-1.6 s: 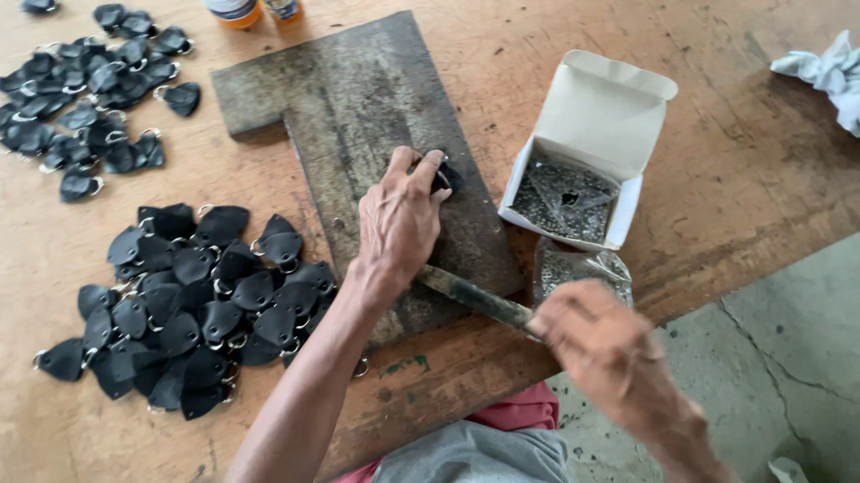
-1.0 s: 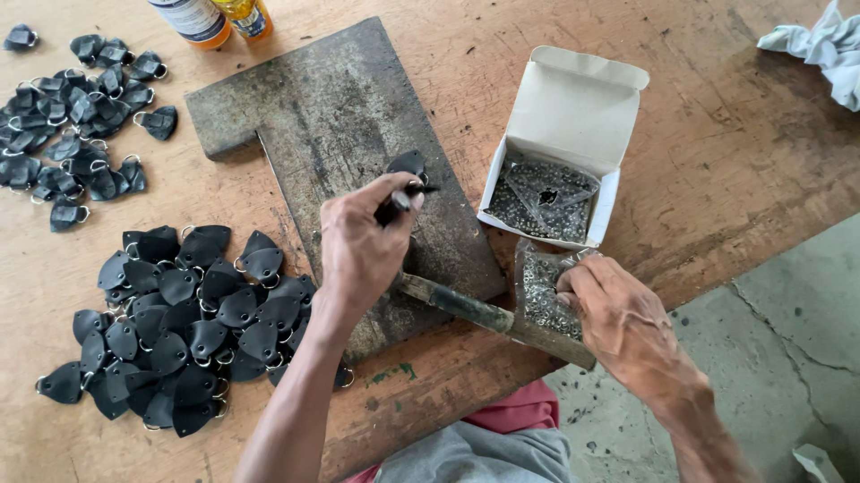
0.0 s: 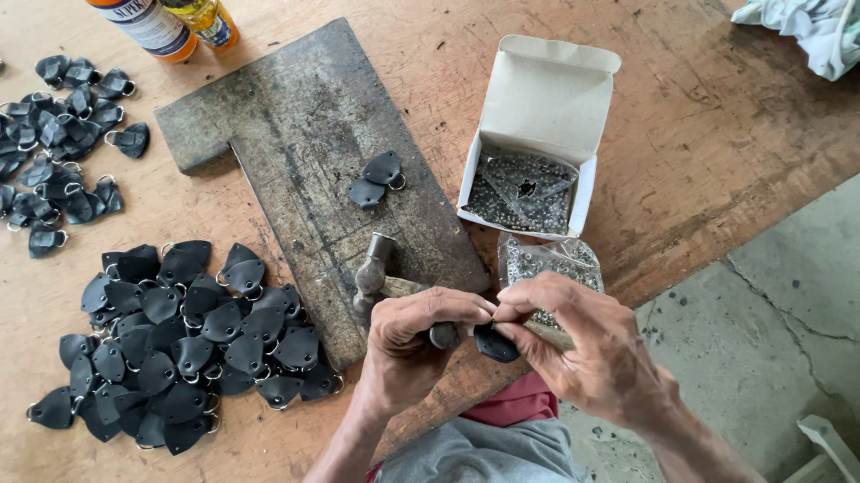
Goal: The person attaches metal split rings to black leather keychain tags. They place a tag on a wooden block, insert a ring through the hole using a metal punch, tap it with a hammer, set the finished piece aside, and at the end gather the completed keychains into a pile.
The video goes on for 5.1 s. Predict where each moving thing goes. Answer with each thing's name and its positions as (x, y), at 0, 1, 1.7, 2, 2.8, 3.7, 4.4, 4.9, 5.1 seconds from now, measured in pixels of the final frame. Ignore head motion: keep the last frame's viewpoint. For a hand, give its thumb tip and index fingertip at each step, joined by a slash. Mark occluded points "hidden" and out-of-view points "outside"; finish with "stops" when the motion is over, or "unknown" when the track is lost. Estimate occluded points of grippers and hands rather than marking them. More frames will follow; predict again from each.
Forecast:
metal punch: (441, 337) (416, 266) (420, 260) (419, 260) (427, 268) (425, 380) (320, 384) (244, 384) (294, 360)
black leather keychain tag: (496, 343) (463, 240) (463, 235) (461, 235) (465, 241) (478, 362) (377, 350) (357, 333) (359, 337)
left hand: (470, 325)/(480, 315) (451, 262)/(450, 254) (452, 259)/(452, 250) (452, 258)/(452, 250) (460, 268)/(457, 258) (466, 398)/(462, 375) (351, 373)/(354, 376) (240, 380)/(266, 361) (312, 371)/(311, 345)
right hand: (502, 339)/(506, 300) (539, 201)/(538, 197) (535, 183)/(537, 188) (492, 239)/(486, 229) (470, 264)/(468, 251) (483, 381)/(495, 338) (392, 348)/(375, 335) (380, 361)/(362, 314) (374, 366)/(363, 319)

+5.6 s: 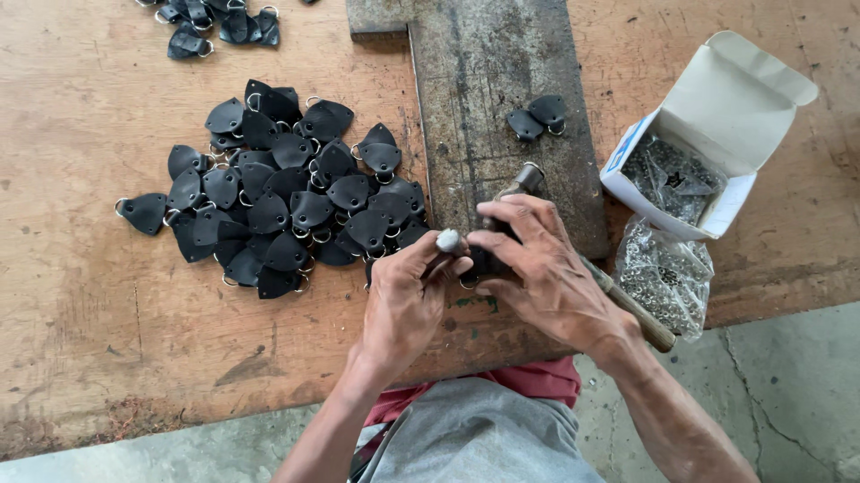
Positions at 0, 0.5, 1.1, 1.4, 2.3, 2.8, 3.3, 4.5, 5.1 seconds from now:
ball-peen hammer with wooden handle: (594, 275) (545, 225) (839, 385) (548, 272) (524, 230) (580, 301) stops
metal punch: (447, 247) (472, 254) (487, 254) (479, 263) (400, 178) (472, 170) (532, 162) (594, 293) (591, 296)
black leather keychain tag: (477, 264) hidden hidden hidden (414, 201) hidden hidden hidden hidden
black leather keychain tag: (524, 125) (524, 125) (524, 125) (524, 125) (524, 125) (520, 134) (565, 162) (626, 294) (625, 297)
left hand: (461, 258)/(460, 248) (473, 266)/(473, 242) (482, 267)/(479, 243) (481, 267)/(479, 250) (437, 204)/(396, 190) (530, 147)/(499, 115) (555, 182)/(556, 138) (567, 288)/(608, 275) (572, 294)/(607, 275)
right hand: (480, 288)/(474, 239) (542, 243)/(562, 220) outside (564, 317)/(559, 288) (524, 268)/(528, 224) (684, 278)/(685, 265) (658, 288)/(652, 281) (659, 281)/(663, 280) (628, 292)/(620, 268)

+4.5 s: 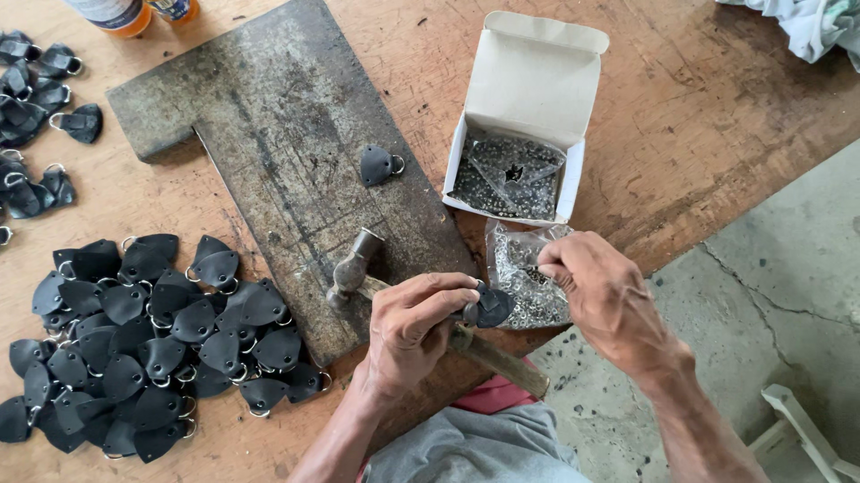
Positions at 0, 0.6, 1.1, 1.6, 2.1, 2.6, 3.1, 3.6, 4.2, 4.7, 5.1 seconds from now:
metal punch: (469, 314) (466, 319) (460, 310) (417, 256) (407, 249) (412, 257) (420, 267) (427, 307) (303, 350) (310, 361) (207, 374)
black leather keychain tag: (493, 307) (492, 311) (486, 307) (457, 240) (446, 227) (439, 231) (448, 238) (470, 288) (340, 318) (359, 313) (339, 320)
left hand: (448, 314)/(470, 294) (453, 320)/(469, 295) (445, 315)/(467, 283) (449, 265)/(444, 253) (443, 253)/(431, 255) (446, 261)/(431, 266) (451, 273)/(441, 255) (460, 310)/(458, 288) (343, 338)/(341, 351) (342, 357)/(326, 321) (197, 377)/(222, 357)
right hand: (544, 264)/(546, 262) (505, 296)/(481, 281) (487, 303)/(486, 261) (517, 176)/(516, 172) (501, 202)/(496, 203) (461, 249)/(451, 241) (462, 257)/(460, 240) (482, 300)/(474, 284) (403, 310)/(378, 275) (368, 307)/(349, 293) (362, 335)/(329, 291)

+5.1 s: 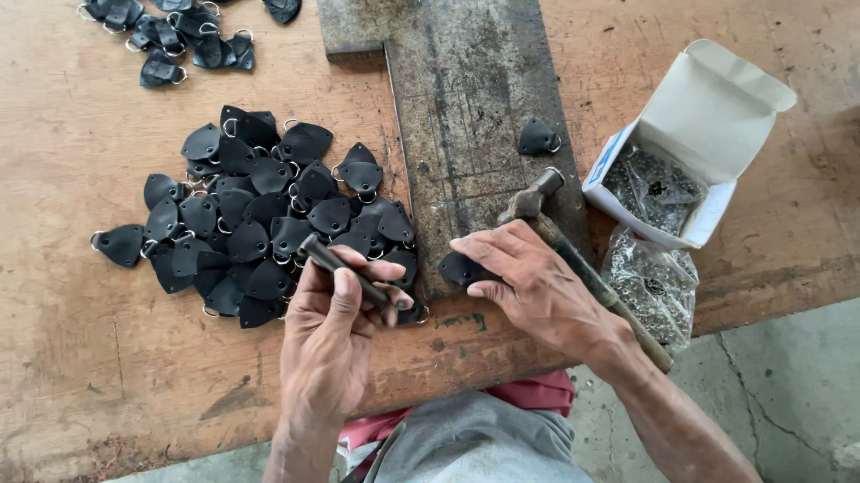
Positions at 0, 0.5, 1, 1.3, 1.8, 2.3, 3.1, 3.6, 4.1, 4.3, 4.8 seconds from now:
ball-peen hammer with wooden handle: (575, 263) (575, 263) (575, 263) (575, 263) (556, 243) (574, 241) (544, 306) (519, 241) (561, 293) stops
metal punch: (345, 271) (381, 282) (436, 254) (443, 258) (459, 265) (472, 276) (471, 281) (476, 274) (398, 221) (510, 183) (538, 164)
black leather keychain tag: (461, 270) (462, 287) (467, 281) (469, 282) hidden hidden hidden hidden hidden hidden hidden
black leather keychain tag: (536, 137) (536, 137) (536, 137) (536, 137) (536, 137) (536, 137) (536, 137) (536, 137) (536, 137) (536, 137) (543, 156)
left hand: (340, 270)/(360, 261) (399, 296)/(406, 269) (453, 276)/(452, 257) (455, 276)/(451, 261) (466, 281)/(464, 258) (449, 301)/(466, 263) (470, 283)/(470, 261) (471, 288)/(463, 270) (437, 218)/(397, 222) (504, 179)/(525, 149) (536, 158)/(541, 150)
right hand: (472, 292)/(457, 241) (467, 313)/(457, 266) (464, 305)/(460, 238) (471, 303)/(462, 239) (541, 268)/(570, 222) (564, 253)/(574, 233) (570, 348)/(558, 308) (528, 265)/(527, 213) (647, 273)/(646, 269) (631, 291)/(639, 278) (628, 297)/(633, 287)

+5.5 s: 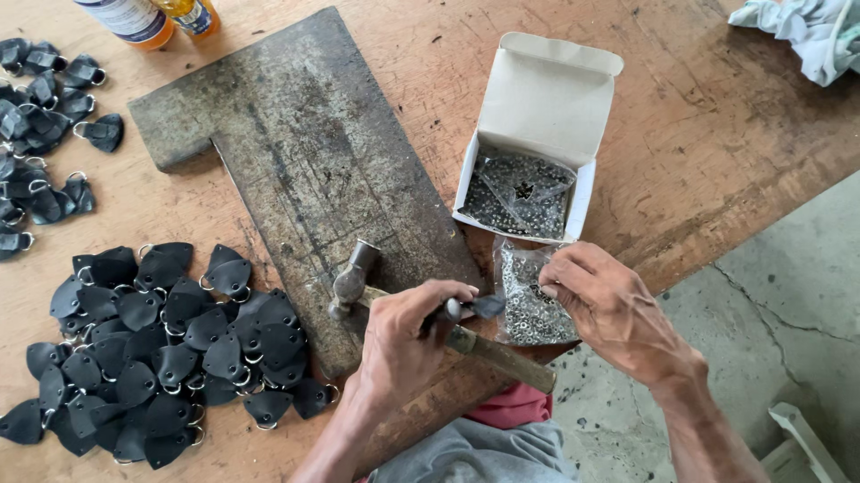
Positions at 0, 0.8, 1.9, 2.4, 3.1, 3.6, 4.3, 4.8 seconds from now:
metal punch: (447, 313) (452, 333) (415, 289) (410, 282) (413, 282) (416, 332) (362, 389) (301, 439)
black leather keychain tag: (488, 306) (488, 328) (458, 266) (453, 255) (449, 252) (452, 303) (382, 365) (349, 337)
left hand: (457, 309)/(466, 290) (454, 344)/(467, 314) (446, 287)/(442, 274) (447, 278)/(440, 271) (451, 281)/(444, 273) (448, 326)/(436, 309) (395, 378)/(393, 369) (297, 440)/(314, 414)
right hand: (545, 291)/(544, 280) (500, 318)/(491, 289) (530, 197)/(529, 193) (529, 179)/(536, 182) (464, 269)/(454, 261) (463, 316)/(468, 297) (395, 368)/(388, 335) (361, 345)/(342, 304)

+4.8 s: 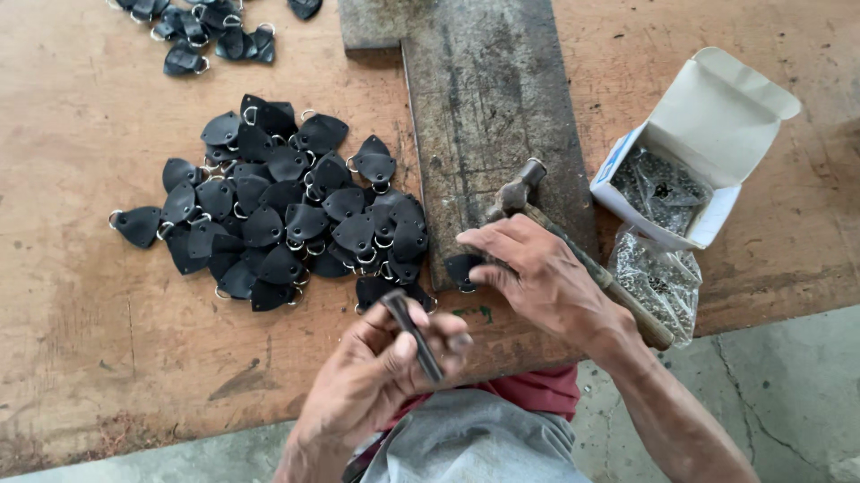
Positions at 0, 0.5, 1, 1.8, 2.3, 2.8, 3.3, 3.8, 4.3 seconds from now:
ball-peen hammer with wooden handle: (580, 262) (580, 262) (547, 229) (785, 381) (531, 193) (529, 221) stops
metal punch: (413, 335) (450, 254) (465, 262) (484, 271) (474, 261) (364, 238) (483, 260) (548, 258) (544, 264)
black leather keychain tag: (464, 268) (483, 273) hidden hidden hidden hidden hidden hidden hidden
clear plastic bag of metal eyelets: (654, 284) (654, 284) (654, 284) (654, 284) (654, 284) (654, 284) (636, 289) (639, 292) (716, 282)
left hand: (413, 334)/(428, 319) (467, 272)/(468, 257) (466, 277)/(468, 249) (480, 282)/(479, 256) (473, 278)/(467, 258) (392, 262)/(363, 254) (501, 264)/(481, 262) (556, 270)/(551, 249) (548, 276)/(548, 254)
right hand: (470, 280)/(463, 238) (478, 299)/(468, 225) (535, 251)/(562, 214) (727, 354)/(722, 348) (525, 217)/(526, 172) (601, 270)/(599, 241) (636, 297)/(658, 282) (626, 311)/(644, 298) (717, 292)/(726, 300)

